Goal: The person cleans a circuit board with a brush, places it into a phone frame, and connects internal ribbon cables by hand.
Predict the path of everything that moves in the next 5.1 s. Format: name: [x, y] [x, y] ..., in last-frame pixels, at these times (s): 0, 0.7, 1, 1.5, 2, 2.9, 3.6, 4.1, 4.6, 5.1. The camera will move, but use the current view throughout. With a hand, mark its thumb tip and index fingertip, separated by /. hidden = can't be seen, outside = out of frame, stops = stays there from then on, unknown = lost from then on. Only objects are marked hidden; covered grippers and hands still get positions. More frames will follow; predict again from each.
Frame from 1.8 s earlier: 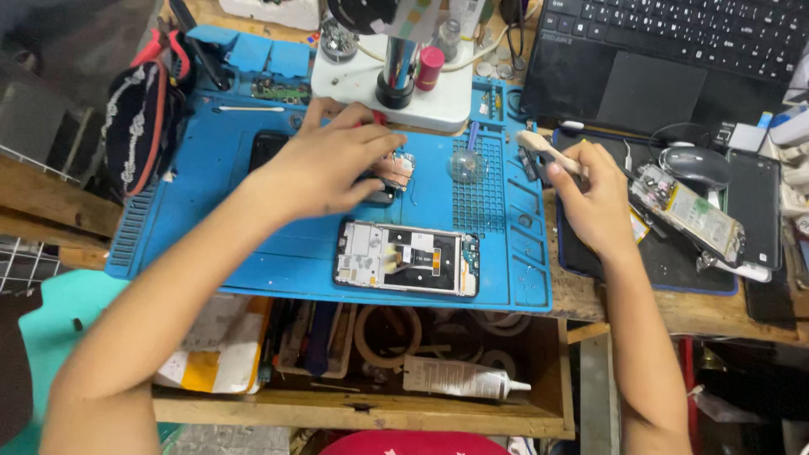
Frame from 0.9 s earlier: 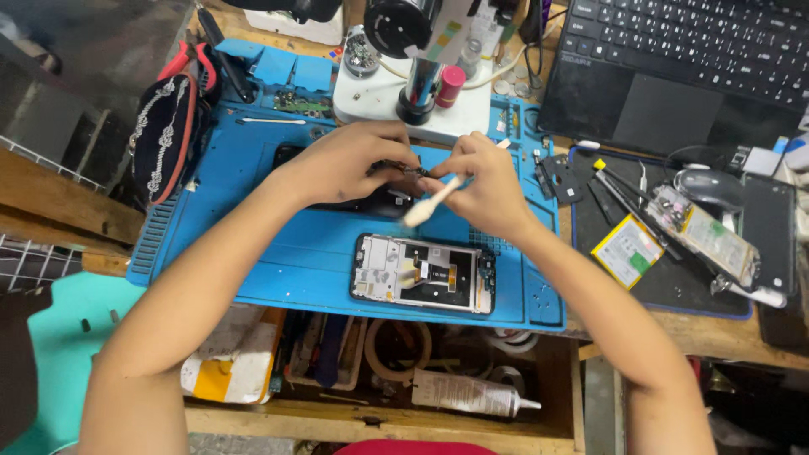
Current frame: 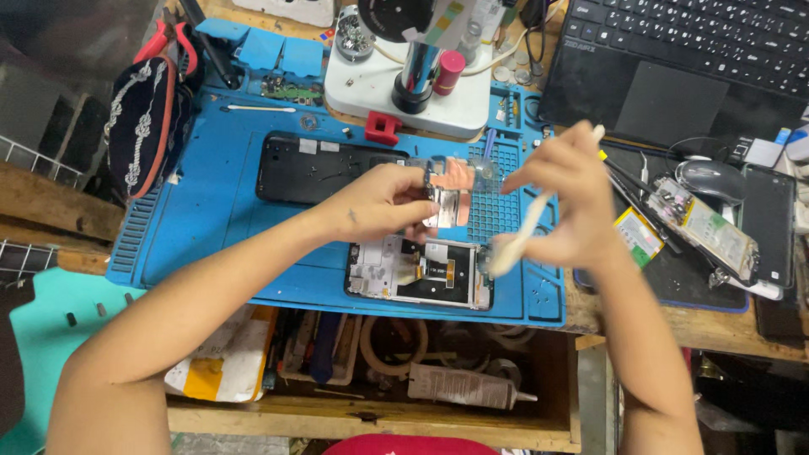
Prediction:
cream toothbrush: [541, 202] [518, 202] [573, 153] [538, 210] [562, 216] [502, 247] [500, 248] [501, 248] [502, 252] [511, 251]
circuit board with copper shield: [449, 192] [458, 219] [455, 223] [460, 220] [470, 202] [464, 199] [464, 211] [466, 209] [463, 219] [458, 225]
left hand: [436, 208]/[450, 204] [435, 238]/[458, 237] [432, 239]/[444, 242] [437, 231]/[440, 225] [441, 233]/[449, 211] [443, 236]/[450, 218] [442, 244]/[450, 225] stops
right hand: [495, 246]/[512, 193] [490, 233]/[529, 204] [538, 157]/[559, 151] [490, 210]/[493, 214] [502, 202]/[507, 204] [447, 241]/[469, 200] [448, 245]/[476, 207] [448, 247]/[470, 210] [451, 256]/[463, 219] [468, 236]/[465, 218]

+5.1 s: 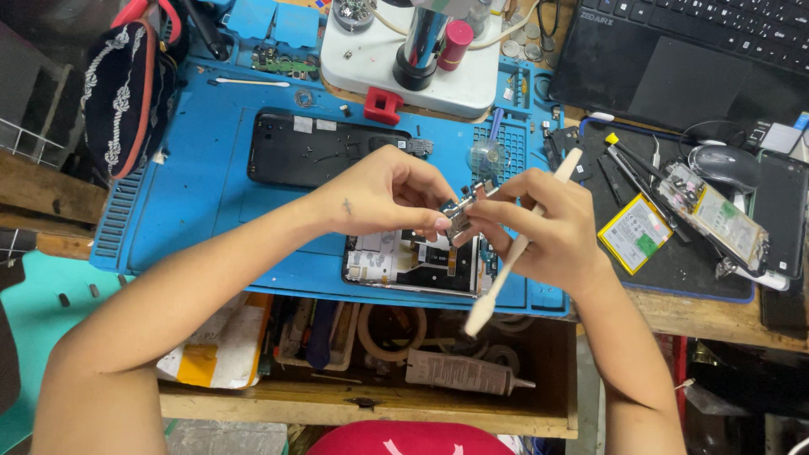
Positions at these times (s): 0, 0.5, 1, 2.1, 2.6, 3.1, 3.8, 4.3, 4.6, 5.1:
cream toothbrush: [521, 241] [512, 243] [500, 246] [516, 248] [501, 253] [510, 247] [508, 238] [505, 239] [500, 240] [497, 239]
circuit board with copper shield: [464, 211] [455, 226] [446, 223] [453, 226] [449, 225] [461, 225] [466, 214] stops
right hand: [474, 223]/[472, 204] [465, 235]/[467, 208] [467, 229]/[463, 209] [482, 237]/[471, 218] [472, 230]/[469, 210] [457, 251]/[467, 200] [462, 239]/[471, 193] [457, 236]/[470, 190] [451, 235]/[466, 189] [450, 239]/[469, 189]

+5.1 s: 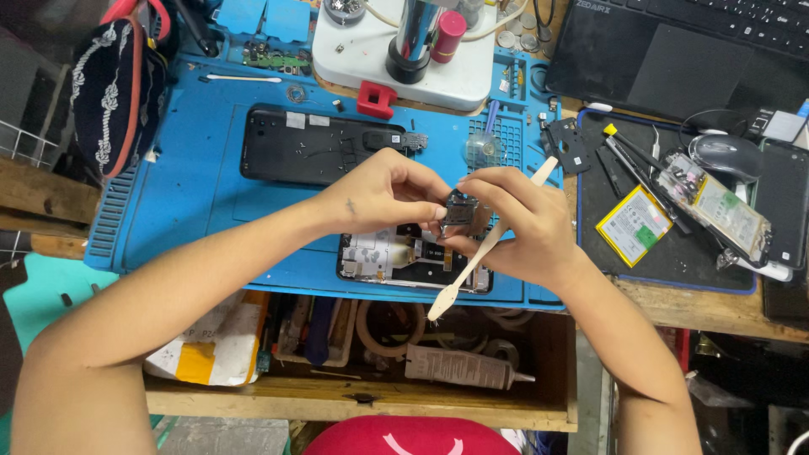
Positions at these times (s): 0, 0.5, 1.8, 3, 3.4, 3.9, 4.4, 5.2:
cream toothbrush: [493, 236] [489, 236] [564, 217] [557, 196] [558, 194] [559, 195] [544, 216] [551, 198]
circuit board with copper shield: [461, 212] [461, 212] [477, 172] [471, 171] [472, 171] [472, 166] [464, 173] [467, 166]
left hand: [438, 214]/[454, 208] [439, 212]/[454, 207] [433, 183]/[445, 146] [431, 182]/[439, 167] [433, 183]/[440, 167] [435, 184]/[441, 136] [433, 190]/[442, 138] [428, 149]/[432, 148]
right hand: [446, 237]/[464, 186] [448, 236]/[463, 186] [491, 212]/[502, 135] [489, 192]/[483, 164] [489, 193]/[482, 164] [492, 180]/[489, 162] [482, 191]/[481, 165] [486, 180]/[487, 162]

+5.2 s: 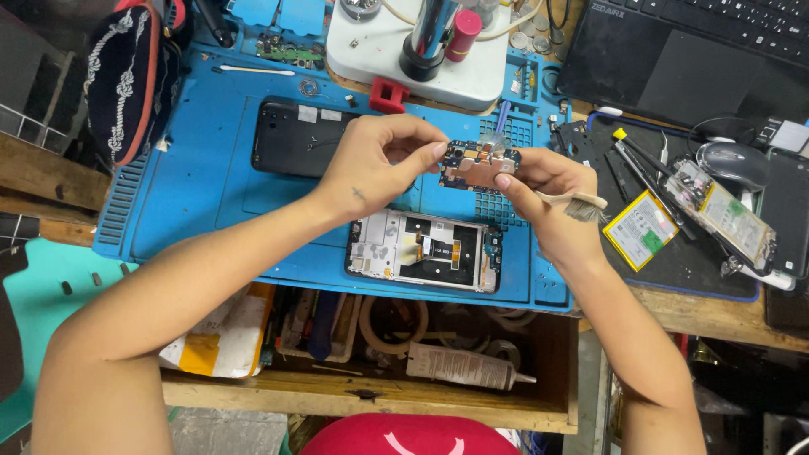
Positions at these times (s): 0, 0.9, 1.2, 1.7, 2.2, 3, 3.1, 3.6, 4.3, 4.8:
cream toothbrush: [562, 200] [588, 193] [632, 178] [537, 186] [509, 203] [529, 200] [527, 201] [519, 207] [524, 208] [503, 201]
circuit board with copper shield: [479, 166] [488, 160] [537, 134] [470, 179] [464, 187] stops
left hand: [442, 148]/[445, 146] [440, 145]/[443, 144] [399, 83]/[406, 81] [359, 49]/[364, 36] [399, 124]/[400, 111] [431, 177]/[446, 164] stops
right hand: [498, 180]/[498, 162] [514, 173]/[516, 152] [557, 152]/[560, 132] [493, 180]/[496, 153] [484, 190]/[500, 175] [512, 188]/[478, 165] [510, 191]/[478, 166] [505, 196]/[479, 172] [500, 169]/[484, 158] [496, 246]/[489, 203]

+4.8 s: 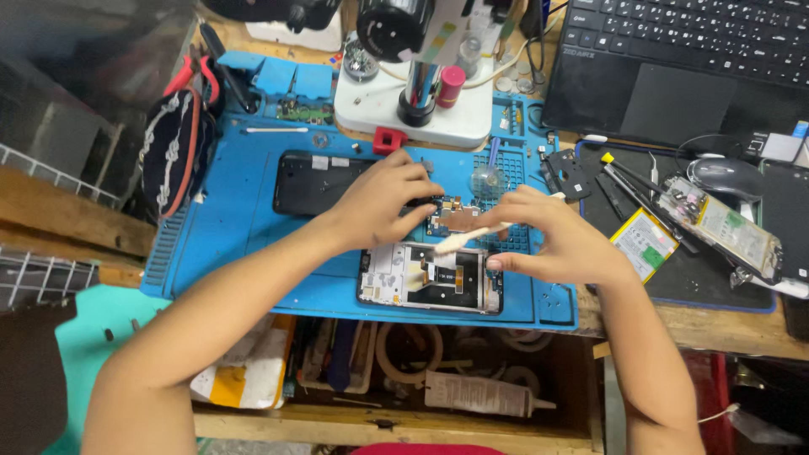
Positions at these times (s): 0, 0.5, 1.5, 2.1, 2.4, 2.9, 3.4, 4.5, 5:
cream toothbrush: [493, 227] [512, 252] [519, 236] [532, 230] [525, 238] [614, 214] [621, 219] stops
left hand: [429, 214]/[440, 195] [433, 218]/[442, 200] [402, 317]/[417, 265] [399, 310]/[412, 282] [395, 311]/[395, 287] [410, 303]/[407, 284] [479, 280]/[478, 268] stops
right hand: [490, 268]/[481, 230] [490, 286]/[502, 262] [501, 272]/[511, 239] [515, 261]/[523, 223] [510, 261]/[519, 220] [584, 216]/[594, 206] [623, 219]/[629, 215] [539, 305]/[501, 272] [539, 305]/[497, 276]

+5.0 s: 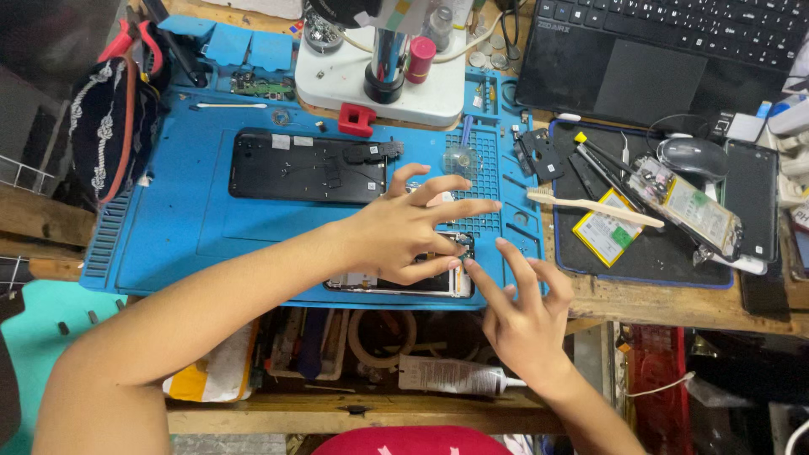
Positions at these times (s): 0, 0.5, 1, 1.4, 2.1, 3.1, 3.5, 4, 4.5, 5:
cream toothbrush: [595, 207] [595, 207] [595, 207] [612, 200] [653, 144] [668, 162] stops
yellow-edged phone battery: [608, 227] [608, 227] [608, 227] [608, 227] [608, 227] [608, 227] [608, 227] [613, 226] [588, 232] [600, 256]
left hand: [452, 267]/[447, 259] [450, 276]/[454, 259] [451, 275]/[458, 261] [448, 277]/[463, 259] [447, 283]/[461, 256] [446, 286]/[461, 257] [445, 284]/[459, 257] [441, 295]/[462, 260] [375, 297]/[387, 239] [353, 149]/[355, 117]
right hand: [511, 290]/[470, 262] [574, 244]/[571, 231] [608, 227]/[615, 212] [594, 205]/[599, 197] [648, 150]/[645, 138] [584, 195]/[603, 182] [571, 208]/[586, 193] [587, 247]/[614, 227] [588, 246]/[600, 223] [535, 179]/[538, 152]

